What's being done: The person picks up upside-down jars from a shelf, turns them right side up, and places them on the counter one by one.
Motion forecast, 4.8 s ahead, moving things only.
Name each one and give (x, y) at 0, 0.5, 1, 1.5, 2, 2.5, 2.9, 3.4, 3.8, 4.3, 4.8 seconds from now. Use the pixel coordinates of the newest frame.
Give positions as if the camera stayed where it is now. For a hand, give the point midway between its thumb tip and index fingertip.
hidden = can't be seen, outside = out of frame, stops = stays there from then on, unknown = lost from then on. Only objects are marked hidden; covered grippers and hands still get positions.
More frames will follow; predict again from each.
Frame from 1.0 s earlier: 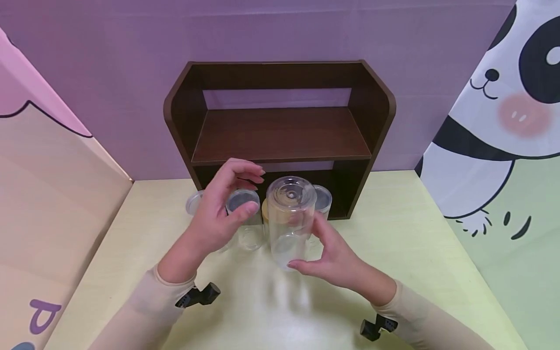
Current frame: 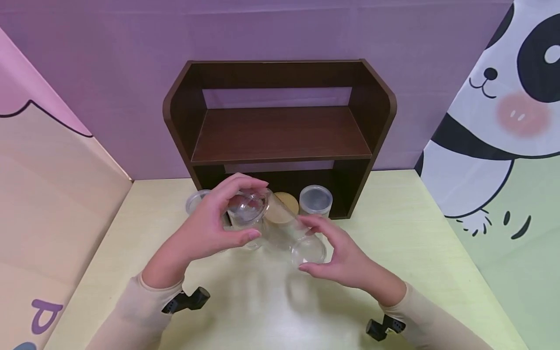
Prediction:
clear plastic jar with translucent lid: (278, 229) (287, 231) (285, 231) (283, 227) (284, 227) (289, 226) (294, 232) (299, 242) (299, 246) (300, 245) (308, 240)
left hand: (258, 209) (239, 229) (238, 232) (235, 228) (236, 232) (240, 238) (254, 247) (276, 262) (284, 266) (285, 263) (281, 260)
right hand: (291, 241) (303, 232) (305, 230) (312, 225) (315, 221) (316, 217) (318, 217) (307, 221) (298, 226) (298, 226) (307, 221)

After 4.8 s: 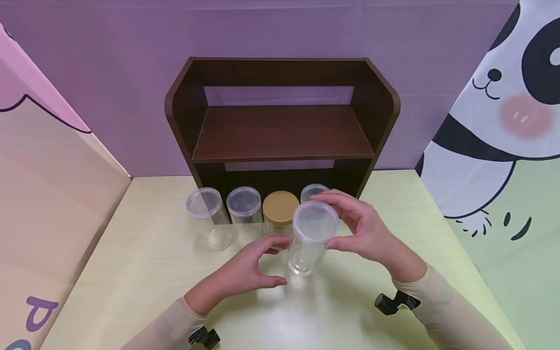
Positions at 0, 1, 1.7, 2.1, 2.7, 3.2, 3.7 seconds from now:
clear plastic jar with translucent lid: (310, 239) (348, 222) (349, 212) (346, 211) stops
right hand: (309, 220) (347, 201) (351, 193) (347, 193) stops

